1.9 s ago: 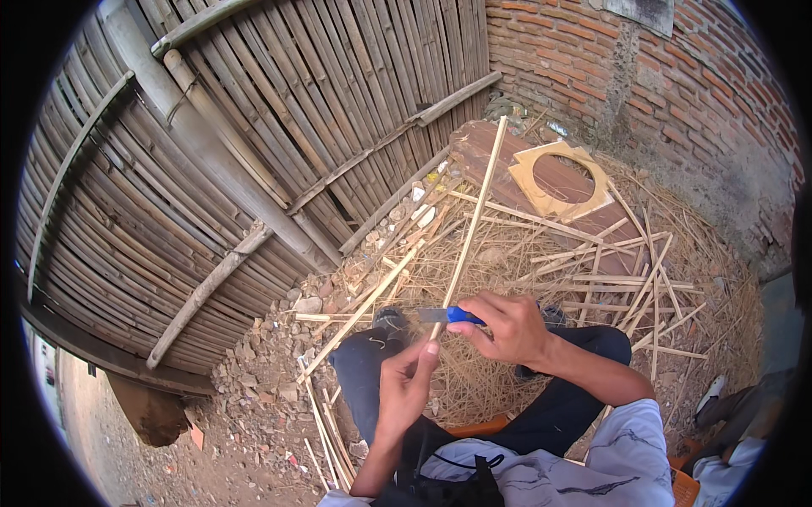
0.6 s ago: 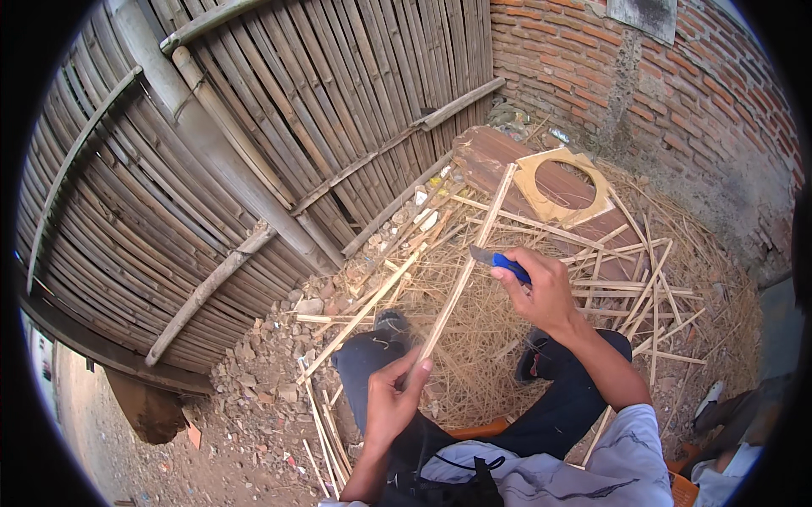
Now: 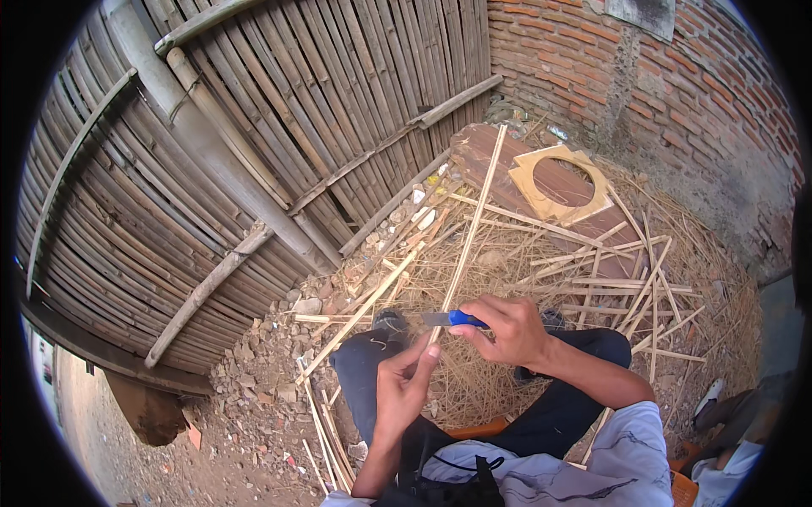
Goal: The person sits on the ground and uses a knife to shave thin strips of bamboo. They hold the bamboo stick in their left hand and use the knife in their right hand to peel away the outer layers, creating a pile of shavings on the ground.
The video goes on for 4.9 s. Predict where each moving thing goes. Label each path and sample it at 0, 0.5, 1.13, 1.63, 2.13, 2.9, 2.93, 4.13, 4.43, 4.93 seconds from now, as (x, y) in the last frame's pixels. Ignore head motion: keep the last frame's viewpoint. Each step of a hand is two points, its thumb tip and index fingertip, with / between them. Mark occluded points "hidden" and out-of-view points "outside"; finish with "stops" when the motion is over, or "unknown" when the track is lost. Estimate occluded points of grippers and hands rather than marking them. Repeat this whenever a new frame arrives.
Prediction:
flat bamboo strip: (471, 237) (472, 269) (459, 270) (466, 240) (464, 247) (463, 278) (463, 279) (452, 256) (465, 245) (461, 249)
blue-handled knife: (458, 318) (514, 235) (530, 225) (455, 320) (461, 307) (526, 230) (526, 230) (478, 289) (451, 324) (454, 318)
left hand: (435, 349)/(433, 333) (432, 372)/(432, 356) (420, 367)/(413, 351) (436, 352)/(427, 331) (433, 355)/(426, 335) (437, 371)/(426, 353) (438, 368)/(427, 349) (421, 347)/(435, 337) (435, 347)/(442, 334) (440, 346)/(432, 328)
right hand: (454, 332)/(461, 314) (506, 243)/(515, 234) (518, 234)/(525, 228) (451, 336)/(459, 316) (458, 322)/(464, 304) (517, 241)/(525, 229) (517, 241)/(525, 229) (472, 301)/(482, 281) (447, 339)/(456, 316) (454, 334)/(460, 312)

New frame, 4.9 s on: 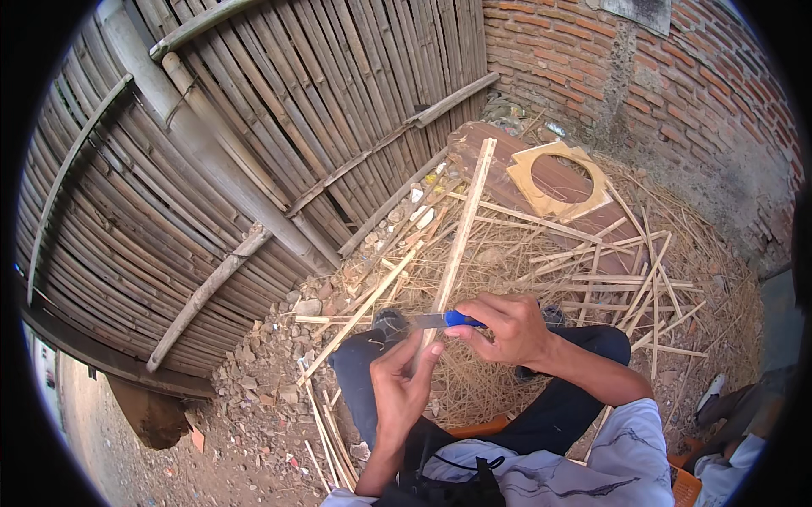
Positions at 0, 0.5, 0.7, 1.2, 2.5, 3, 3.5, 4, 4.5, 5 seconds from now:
flat bamboo strip: (458, 248) (453, 281) (447, 261) (457, 254) (459, 248) (459, 271) (427, 297) (443, 271) (448, 254) (448, 253)
blue-handled knife: (452, 318) (565, 193) (482, 284) (454, 317) (451, 318) (486, 265) (511, 242) (459, 306) (446, 321) (450, 317)
left hand: (438, 346)/(430, 328) (420, 368)/(426, 358) (415, 353)/(432, 347) (427, 351)/(443, 346) (432, 349)/(444, 347) (423, 364)/(438, 359) (405, 358)/(427, 361) (416, 350)/(431, 355) stops
right hand: (451, 333)/(458, 312) (549, 202)/(555, 201) (476, 295)/(487, 277) (452, 329)/(459, 311) (449, 333)/(456, 313) (483, 270)/(495, 255) (499, 247)/(502, 233) (458, 320)/(466, 300) (447, 337)/(455, 315) (448, 332)/(457, 311)

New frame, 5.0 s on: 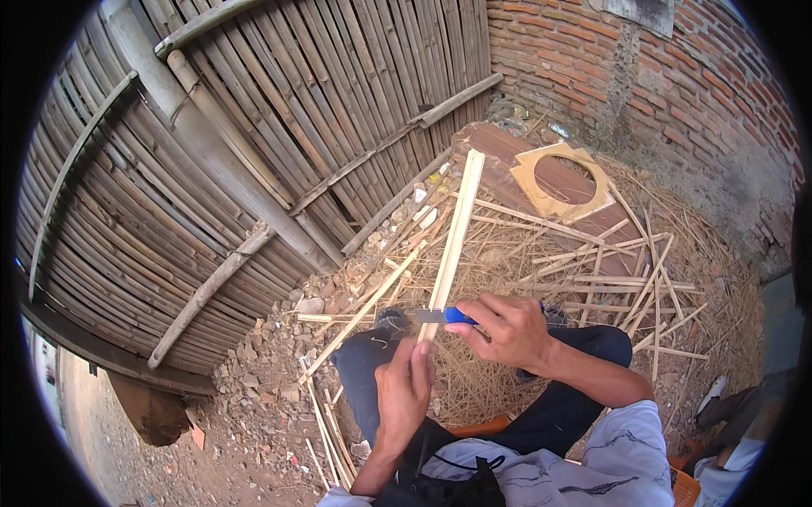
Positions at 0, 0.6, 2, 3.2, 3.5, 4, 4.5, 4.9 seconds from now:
flat bamboo strip: (452, 252) (452, 261) (470, 267) (456, 270) (444, 296) (448, 266) stops
blue-handled knife: (453, 316) (467, 290) (490, 278) (479, 281) (556, 203) (456, 320) stops
left hand: (422, 344)/(430, 349) (420, 351)/(426, 356) (447, 334)/(453, 332) (439, 342)/(443, 339) (424, 365)/(431, 366) (434, 344)/(438, 338) (455, 344)/(444, 336) (446, 340)/(442, 337)
right hand: (451, 331)/(460, 309) (466, 303)/(476, 282) (468, 294)/(473, 289) (482, 284)/(490, 266) (545, 210)/(550, 208) (452, 334)/(460, 313) (456, 343)/(458, 322) (457, 335)/(459, 314)

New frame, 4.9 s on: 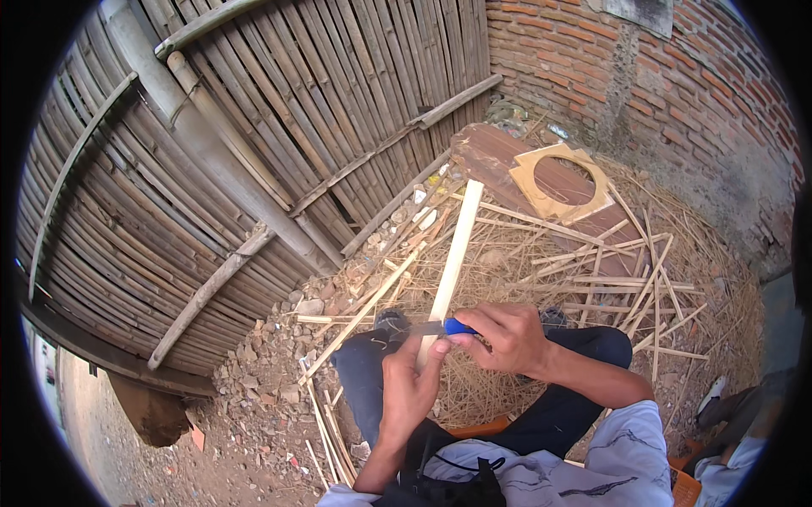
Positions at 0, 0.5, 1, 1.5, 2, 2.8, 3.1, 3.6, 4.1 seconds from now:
flat bamboo strip: (452, 269) (447, 301) (445, 286) (455, 267) (456, 265) (446, 285) (452, 268) (452, 268) (442, 297)
blue-handled knife: (453, 327) (504, 245) (469, 299) (451, 330) (454, 324) (482, 282) (451, 329) (456, 318) (506, 253)
left hand: (445, 341)/(441, 338) (430, 357)/(432, 369) (433, 349)/(430, 350) (441, 340)/(449, 340) (439, 341)/(444, 362) (435, 347)/(438, 358) (444, 340)/(449, 338) (442, 338)/(443, 346) (433, 357)/(430, 363)
right hand: (455, 336)/(458, 315) (501, 250)/(509, 239) (466, 308)/(475, 290) (450, 341)/(455, 321) (456, 328)/(462, 309) (478, 291)/(488, 275) (453, 337)/(456, 320) (458, 323)/(465, 303) (498, 263)/(507, 249)

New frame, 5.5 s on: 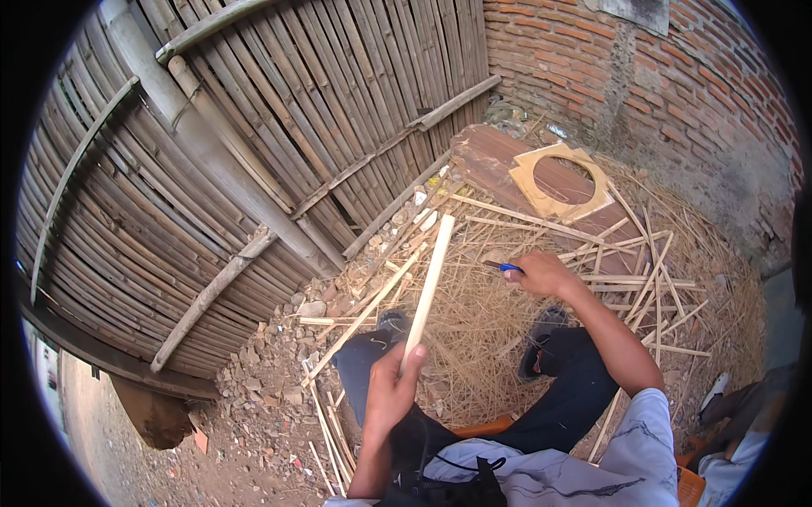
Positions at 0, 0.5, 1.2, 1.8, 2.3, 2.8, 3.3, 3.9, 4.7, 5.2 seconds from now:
flat bamboo strip: (429, 289) (444, 284) (449, 271) (448, 265) (448, 266) (447, 268) (445, 293) (452, 274) (447, 295) (456, 274)
blue-handled knife: (506, 267) (508, 262) (496, 284) (466, 313) (461, 325) (462, 322) (534, 230) (463, 320) (503, 263) (460, 323)
left hand: (422, 348)/(423, 360) (439, 343)/(433, 349) (446, 337)/(444, 343) (449, 334)/(441, 335) (449, 335)/(445, 338) (449, 334)/(445, 344) (440, 351)/(435, 369) (447, 340)/(441, 347) (435, 356)/(431, 369) (448, 342)/(438, 338)
right hand: (507, 274)/(517, 273) (508, 270)/(516, 269) (489, 292)/(500, 281) (464, 328)/(468, 307) (461, 337)/(464, 315) (461, 333)/(466, 311) (526, 240)/(533, 229) (462, 331)/(470, 313) (500, 274)/(508, 261) (459, 335)/(467, 317)

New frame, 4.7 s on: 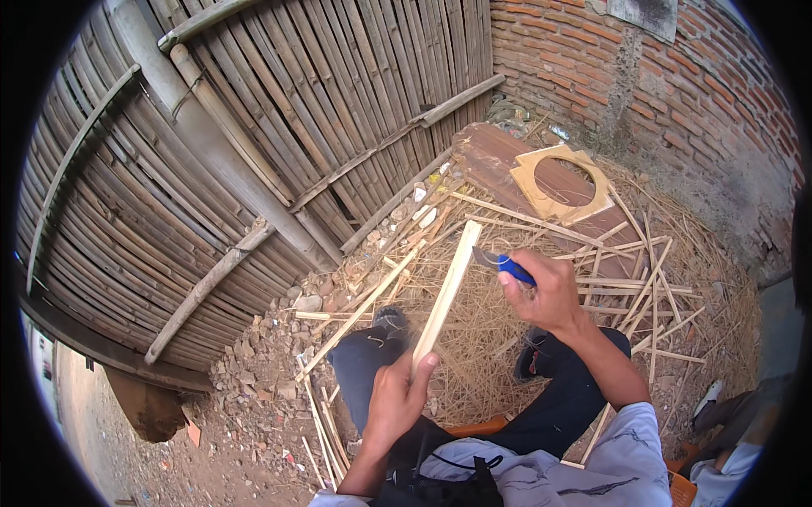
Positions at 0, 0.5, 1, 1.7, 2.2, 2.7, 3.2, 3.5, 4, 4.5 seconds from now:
flat bamboo strip: (447, 294) (456, 273) (455, 279) (447, 311) (446, 284) (452, 281) (444, 318) (456, 288) (459, 280) (449, 293)
blue-handled knife: (505, 264) (459, 323) (461, 326) (539, 220) (463, 317) (461, 318) (553, 213) (469, 309) (469, 303) (486, 286)
left hand: (433, 355)/(428, 368) (446, 342)/(436, 338) (442, 348)/(435, 348) (430, 367)/(425, 378) (431, 351)/(430, 362) (437, 346)/(436, 351) (423, 373)/(424, 386) (430, 351)/(432, 376) (435, 347)/(438, 362) (427, 356)/(429, 370)
right hand: (501, 274)/(510, 261) (458, 334)/(466, 317) (458, 335)/(468, 318) (529, 233)/(536, 225) (461, 326)/(468, 311) (465, 325)/(470, 309) (538, 226)/(544, 221) (466, 319)/(473, 305) (471, 311)/(477, 298) (486, 294)/(492, 282)

